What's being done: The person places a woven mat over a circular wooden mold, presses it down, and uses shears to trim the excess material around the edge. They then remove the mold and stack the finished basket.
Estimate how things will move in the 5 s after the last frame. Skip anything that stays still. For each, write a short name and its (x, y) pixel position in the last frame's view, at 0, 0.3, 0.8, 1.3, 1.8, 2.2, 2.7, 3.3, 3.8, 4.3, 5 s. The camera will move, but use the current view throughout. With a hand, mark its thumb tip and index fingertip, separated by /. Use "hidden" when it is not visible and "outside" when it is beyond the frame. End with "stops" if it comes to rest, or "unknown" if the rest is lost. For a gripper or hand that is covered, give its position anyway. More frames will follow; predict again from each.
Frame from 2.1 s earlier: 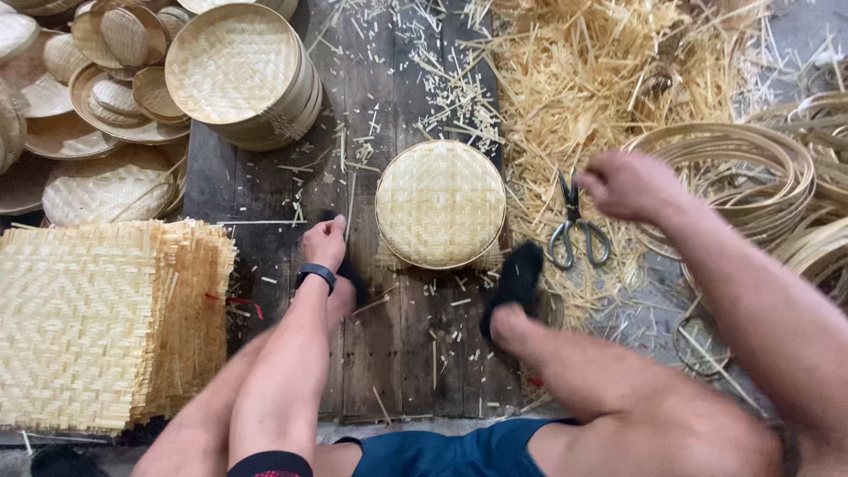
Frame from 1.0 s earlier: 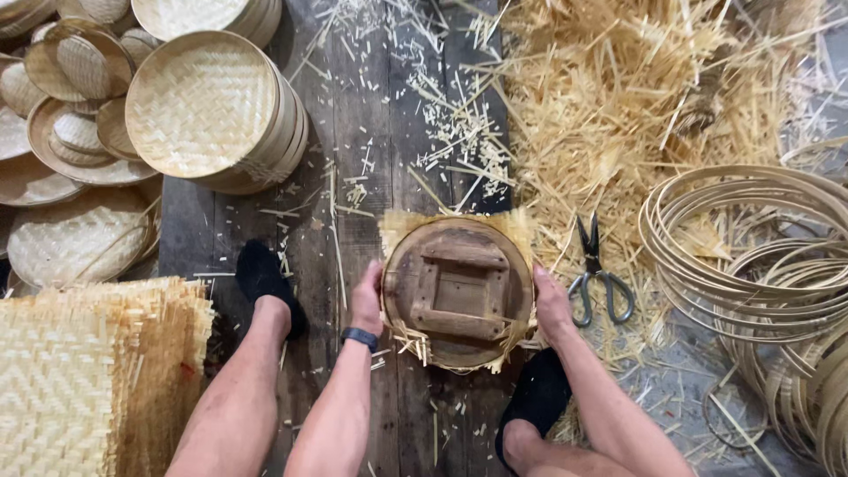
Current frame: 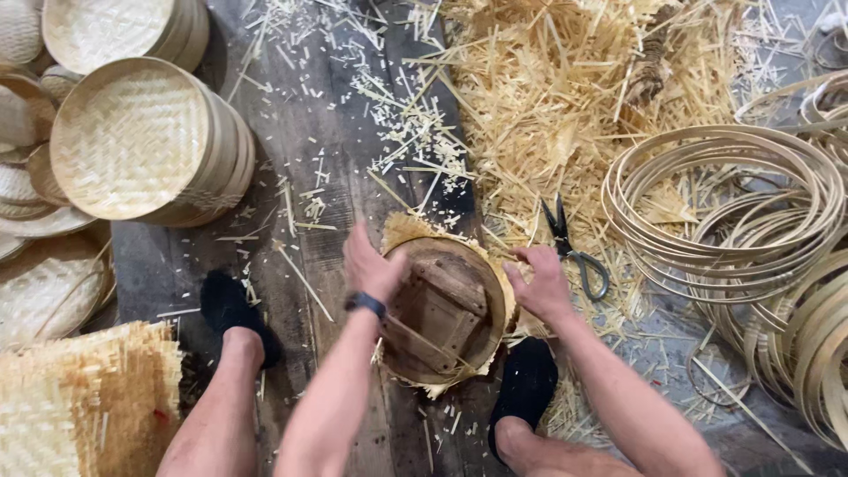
round woven bamboo basket: (441, 309) (434, 316) (434, 312) (427, 313) (423, 305) (422, 305) (420, 305) (424, 307) (418, 311) (421, 310) (414, 315)
round wooden mold: (440, 310) (432, 322) (432, 316) (426, 316) (423, 307) (422, 307) (420, 307) (423, 309) (416, 313) (419, 312) (414, 317)
metal shears: (567, 252) (567, 252) (567, 252) (555, 260) (526, 297) (506, 281) (509, 275) (487, 261) (489, 275) (489, 268) (520, 274)
left hand: (401, 253)/(364, 223) (416, 267)/(398, 252) (419, 254)/(401, 243) (466, 291)/(403, 267) (469, 304)/(429, 266) (467, 305)/(428, 267) (460, 324)/(443, 272) (452, 341)/(457, 286) (469, 316)/(418, 285) (465, 343)/(431, 291) (442, 341)/(419, 289)
right hand: (504, 267)/(512, 254) (456, 272)/(463, 257) (452, 270)/(468, 247) (555, 303)/(578, 284) (528, 317)/(546, 303) (520, 298)/(535, 291) (512, 285)/(529, 273) (503, 277)/(515, 262) (498, 284)/(515, 262) (504, 274)/(512, 264) (527, 287)/(540, 286)

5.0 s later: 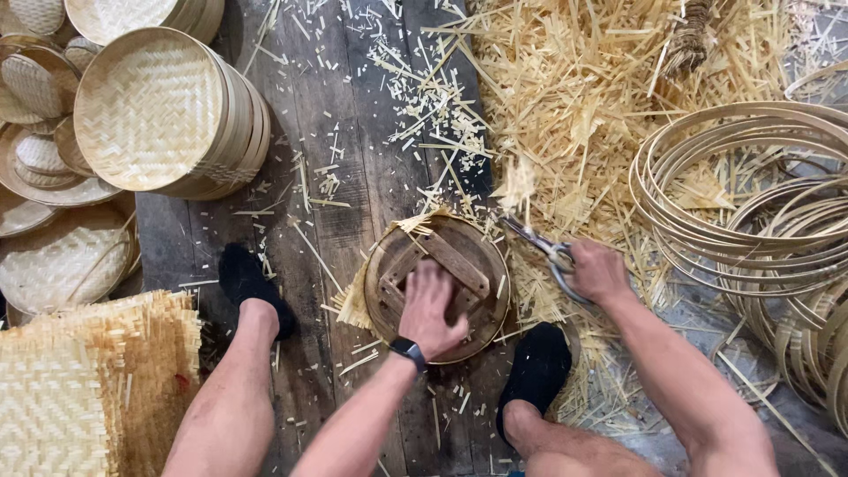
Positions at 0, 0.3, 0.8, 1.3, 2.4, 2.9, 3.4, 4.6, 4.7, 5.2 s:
metal shears: (550, 250) (498, 247) (504, 247) (514, 254) (534, 262) (539, 266) (538, 272) (593, 195) (594, 204) (588, 210)
left hand: (464, 315)/(442, 261) (480, 274)/(416, 253) (483, 298)/(434, 253) (476, 327)/(454, 260) (486, 304)/(442, 268) (481, 324)/(451, 275) (468, 343)/(453, 284) (449, 353)/(455, 317) (450, 324)/(440, 325) (470, 236)/(464, 230)
right hand: (557, 263)/(571, 262) (513, 264)/(537, 251) (511, 259)/(530, 248) (524, 259)/(538, 252) (541, 268)/(549, 261) (551, 268)/(554, 267) (547, 267)/(554, 265) (575, 214)/(597, 237) (576, 238)/(604, 237) (499, 284)/(506, 283)

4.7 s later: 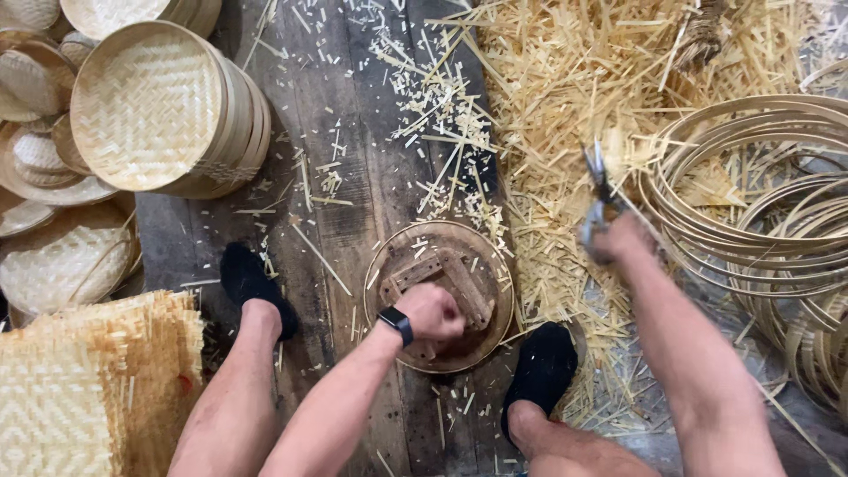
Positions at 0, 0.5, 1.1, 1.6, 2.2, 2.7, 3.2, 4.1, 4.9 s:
round woven bamboo basket: (439, 295) (439, 295) (439, 297) (443, 295) (450, 267) (453, 273) (472, 246) (431, 256) (289, 128)
round wooden mold: (439, 297) (444, 300) (439, 300) (442, 299) (449, 270) (452, 275) (484, 292) (495, 301) (453, 271)
left hand: (456, 320)/(446, 321) (476, 231)/(470, 225) (406, 236)/(394, 236) (375, 243)/(371, 257) (419, 326)/(404, 319) (423, 320)/(415, 327) (439, 307)/(427, 261) (344, 227)/(343, 230) (312, 225)/(318, 213)
right hand: (583, 233)/(612, 233) (505, 279)/(512, 278) (504, 296)/(516, 291) (509, 300)/(522, 295) (520, 292)/(523, 288) (518, 289)/(532, 273) (540, 243)/(494, 228) (541, 301)/(525, 303) (536, 302)/(530, 311)

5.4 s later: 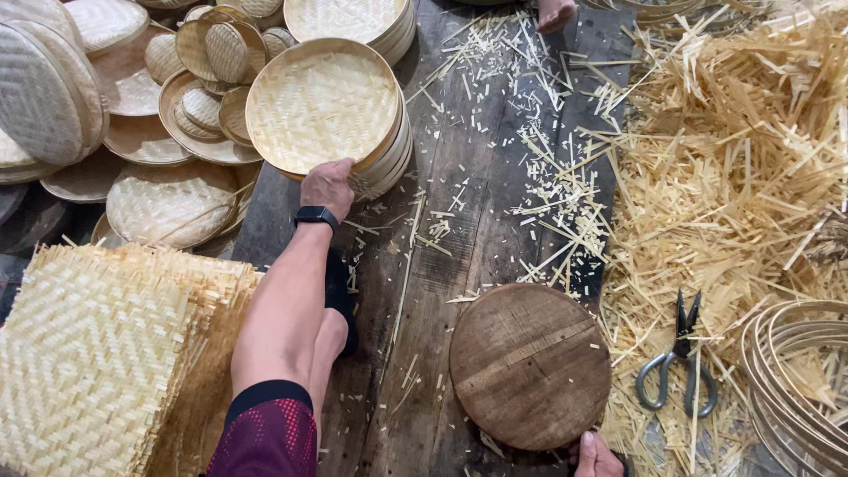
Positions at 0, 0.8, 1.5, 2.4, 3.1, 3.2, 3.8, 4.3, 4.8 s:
round woven bamboo basket: (323, 107) (305, 133) stops
round wooden mold: (530, 366) (501, 370) (501, 370) (501, 370) (501, 370) (501, 370) (501, 370) (501, 370) hidden
square woven bamboo mat: (82, 371) (82, 371) (61, 411) (49, 410) (470, 363) (493, 379) (499, 360) (532, 362) (502, 357)
left hand: (342, 179)/(352, 161) (238, 312)/(184, 283) (198, 375)/(191, 378) (138, 349)/(143, 352) (484, 470)/(483, 459) outside/(508, 471) (428, 355)/(410, 351) (479, 410)/(477, 414) (434, 354)/(420, 346)
right hand: (591, 428)/(574, 430) (552, 412)/(534, 423) (543, 412)/(529, 420) (554, 415)/(535, 420) (625, 419)/(577, 410) (586, 412)/(570, 405) (572, 411)/(598, 400) (496, 416)/(504, 378) (490, 416)/(502, 370)

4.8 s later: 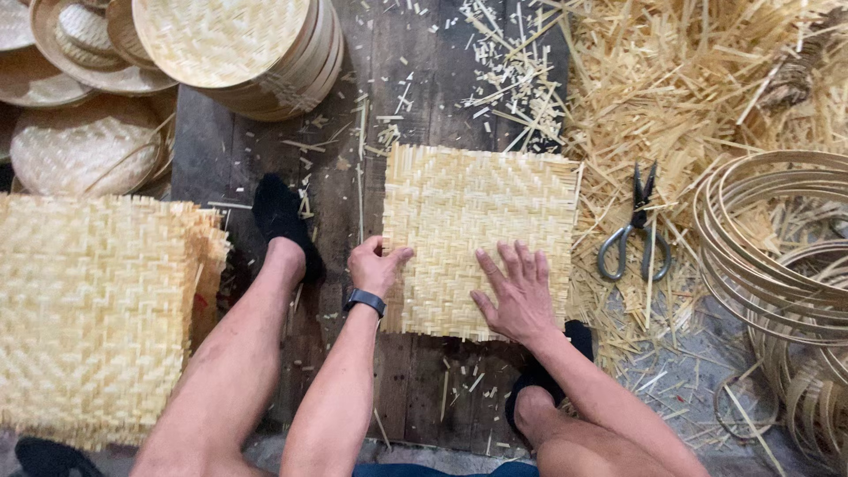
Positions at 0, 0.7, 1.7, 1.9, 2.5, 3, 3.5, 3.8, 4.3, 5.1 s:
thin bamboo hoop: hidden (845, 254) (640, 238) (567, 196) (517, 261) (530, 316) (540, 299) (541, 293) (520, 234) (518, 253)
left hand: (410, 250)/(396, 245) (409, 242)/(389, 239) (442, 199)/(467, 193) (372, 175)/(409, 185) (368, 183)/(381, 213) (446, 227)/(458, 260) (440, 219)/(446, 256) (444, 217)/(453, 251) (380, 197)/(402, 218) (387, 206)/(398, 235)
right hand: (472, 295)/(479, 251) (784, 265)/(796, 266) outside/(829, 173) (823, 164)/(793, 117) (645, 208)/(626, 168) (535, 247)/(570, 194) (573, 193)/(599, 216) (600, 179)/(612, 208) (678, 212)/(634, 202) (660, 203)/(622, 219)

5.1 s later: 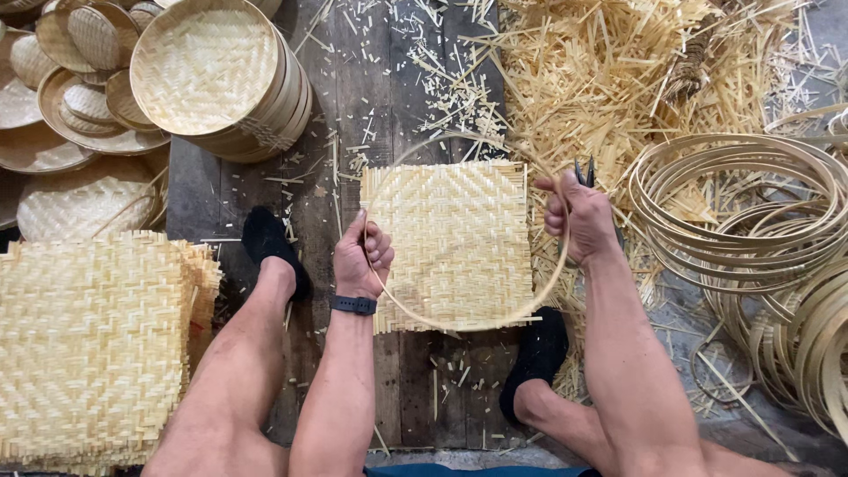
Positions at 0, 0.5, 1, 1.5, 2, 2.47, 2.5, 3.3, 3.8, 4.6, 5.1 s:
square woven bamboo mat: (448, 246) (448, 246) (448, 246) (448, 246) (448, 246) (448, 246) (448, 246) (438, 242) (433, 255) (433, 263) (432, 264)
thin bamboo hoop: (466, 232) (446, 210) (439, 257) (440, 254) (444, 256) (442, 255) (443, 254) (441, 255) (436, 264) (434, 270) (434, 272)
left hand: (355, 212)/(367, 233) (343, 224)/(361, 220) (370, 264)/(362, 256) (370, 260)/(365, 261) (374, 261)/(370, 263) (375, 259)/(370, 261) (375, 258)/(369, 260) (420, 197)/(421, 193) (422, 193)/(415, 208) (418, 200)/(413, 216) (364, 232)/(372, 252)
right hand: (564, 172)/(542, 192) (546, 188)/(529, 191) (506, 248)/(513, 240) (507, 247)/(515, 239) (509, 249)/(517, 242) (509, 249)/(516, 243) (510, 249)/(517, 243) (411, 327)/(408, 285) (440, 194)/(445, 205) (463, 197)/(467, 212) (381, 203)/(420, 220)

